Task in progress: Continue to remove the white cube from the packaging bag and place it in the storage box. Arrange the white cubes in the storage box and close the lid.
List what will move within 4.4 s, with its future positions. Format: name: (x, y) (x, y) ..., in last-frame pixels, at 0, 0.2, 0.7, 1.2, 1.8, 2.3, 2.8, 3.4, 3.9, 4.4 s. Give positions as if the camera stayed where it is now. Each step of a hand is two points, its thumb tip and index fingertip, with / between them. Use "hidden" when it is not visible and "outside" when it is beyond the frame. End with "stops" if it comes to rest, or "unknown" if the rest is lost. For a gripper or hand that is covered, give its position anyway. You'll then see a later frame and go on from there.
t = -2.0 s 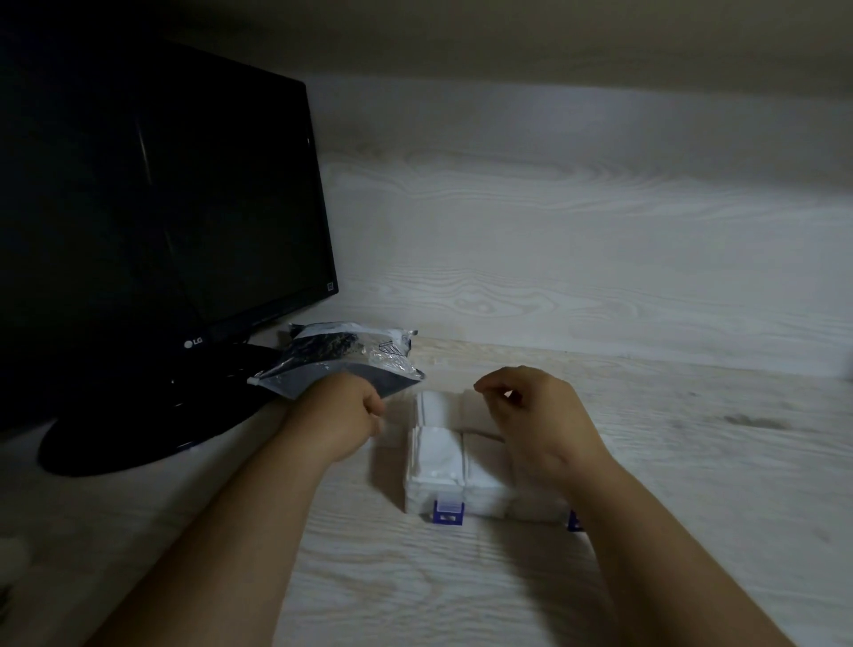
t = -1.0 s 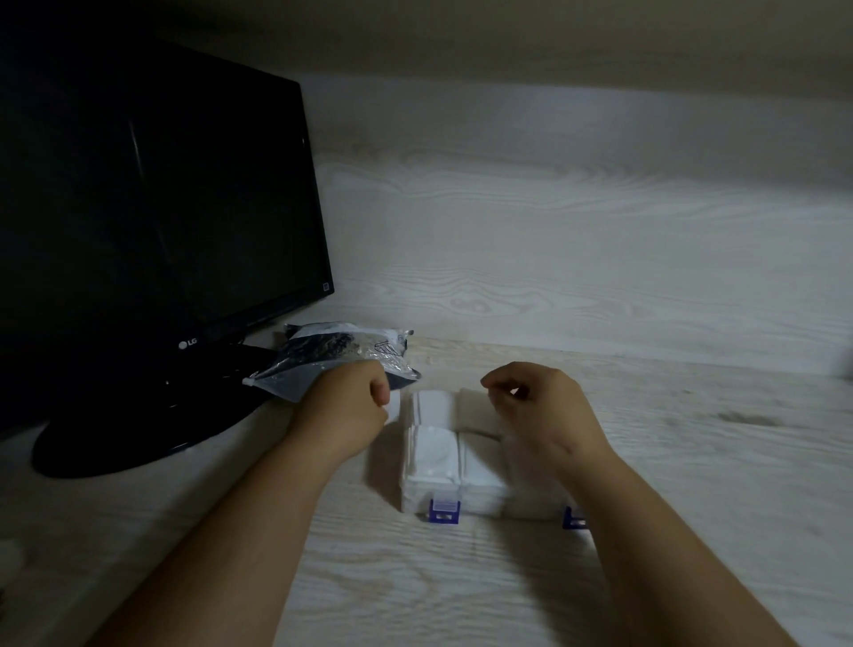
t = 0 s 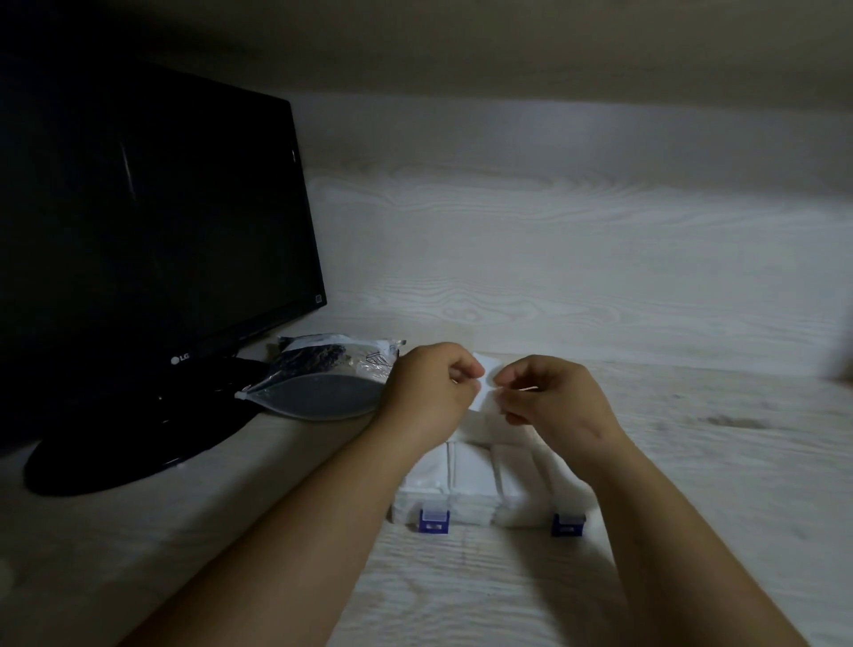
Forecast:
white square pad: (485, 384) (502, 388) (507, 425) (504, 428) hidden hidden hidden hidden hidden hidden
clear storage box with purple latches: (488, 470) (488, 470) (488, 470) (488, 470) (488, 470) (488, 470) (477, 461) (462, 450) (452, 442) (454, 432)
left hand: (474, 378)/(480, 372) (486, 387)/(494, 381) (490, 422)/(507, 415) (479, 420)/(486, 422) (450, 387)/(469, 377) (404, 409)/(413, 414) (396, 403)/(402, 384) (383, 384)/(396, 368) (376, 382)/(378, 389) (389, 417)/(390, 412)
right hand: (499, 394)/(497, 385) (520, 391)/(514, 386) (529, 420)/(508, 413) (524, 420)/(509, 425) (539, 397)/(519, 390) (561, 413)/(545, 415) (553, 417)/(544, 421) (548, 394)/(542, 379) (526, 391)/(519, 399) (511, 430)/(526, 395)

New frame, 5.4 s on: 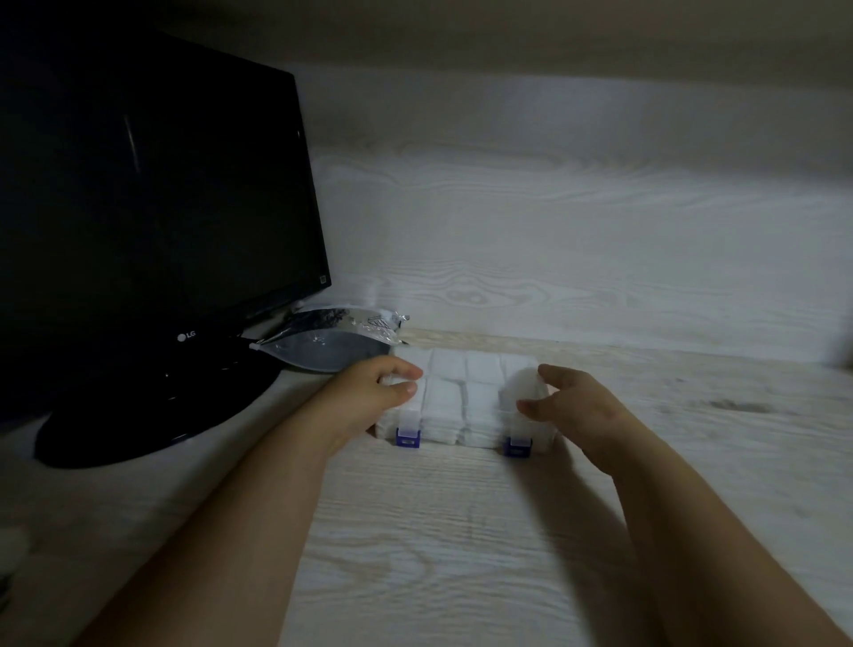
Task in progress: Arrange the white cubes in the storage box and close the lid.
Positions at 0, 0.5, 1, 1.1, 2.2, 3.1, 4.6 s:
clear storage box with purple latches: (465, 399) (466, 400) (464, 389) (465, 391) (463, 390) (470, 383) (571, 354)
left hand: (413, 382)/(423, 373) (411, 390)/(424, 374) (446, 427)/(425, 380) (439, 441)/(425, 380) (429, 402)/(421, 378) (420, 376)/(417, 378) (503, 382)/(518, 354)
right hand: (516, 402)/(537, 364) (516, 405)/(537, 370) (485, 436)/(508, 380) (491, 436)/(509, 379) (498, 406)/(503, 379) (503, 392)/(512, 386) (592, 383)/(574, 367)

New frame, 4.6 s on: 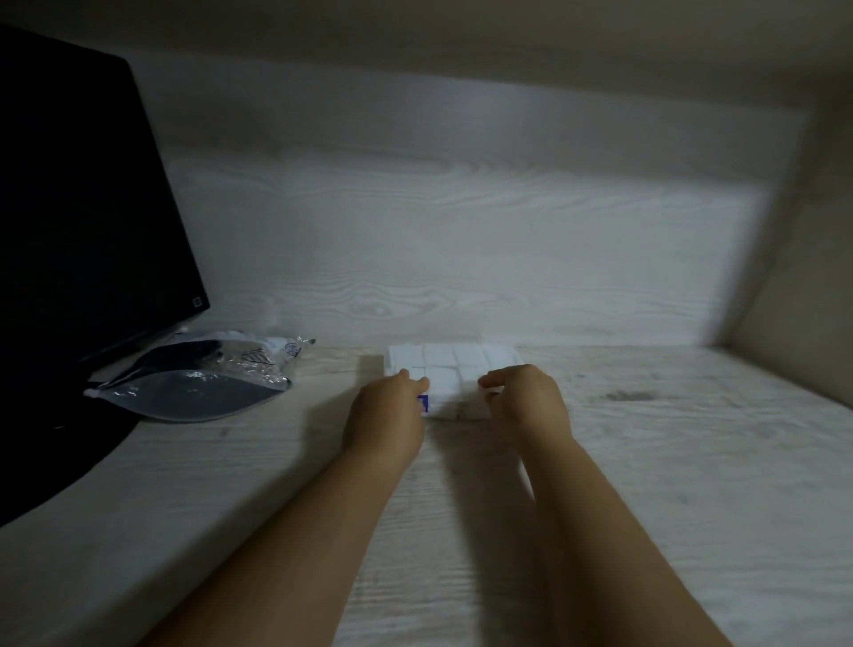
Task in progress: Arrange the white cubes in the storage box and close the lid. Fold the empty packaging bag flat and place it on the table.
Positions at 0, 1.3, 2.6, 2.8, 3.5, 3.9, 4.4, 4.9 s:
clear storage box with purple latches: (454, 378) (417, 398) stops
clear printed zip bag: (203, 374) (232, 370) (329, 408) (335, 414) (313, 388) (328, 378) (345, 361) (340, 367)
left hand: (406, 401)/(421, 368) (285, 419)/(289, 389) (211, 347)/(230, 385) (223, 335)/(244, 378) (198, 337)/(213, 363) (206, 347)/(230, 380) (227, 344)/(250, 380) (213, 345)/(217, 380)
right hand: (496, 392)/(479, 377) (374, 428)/(367, 379) (398, 346)/(389, 371) (409, 344)/(400, 375) (414, 355)/(400, 398) (429, 350)/(427, 396) (444, 340)/(440, 390) (442, 343)/(440, 388)

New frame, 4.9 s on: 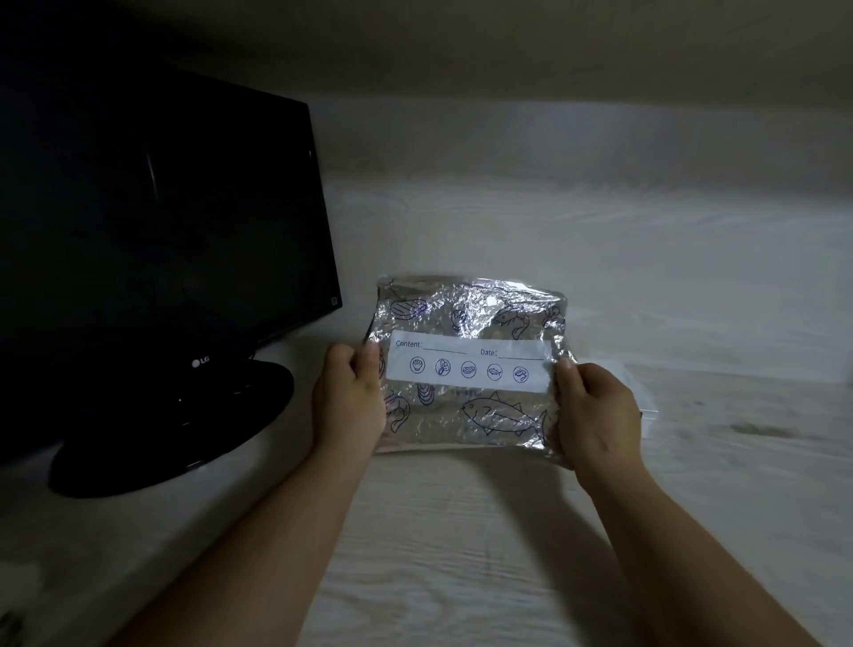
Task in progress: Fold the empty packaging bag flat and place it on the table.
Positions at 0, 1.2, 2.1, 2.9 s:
clear printed zip bag: (469, 365) (414, 409) (397, 421) (385, 389)
left hand: (367, 337)/(366, 367) (309, 401)/(320, 414) (418, 478)/(418, 448) (386, 421)/(394, 416)
right hand: (566, 352)/(561, 395) (512, 422)/(509, 425) (479, 473)/(475, 462) (474, 445)/(458, 436)

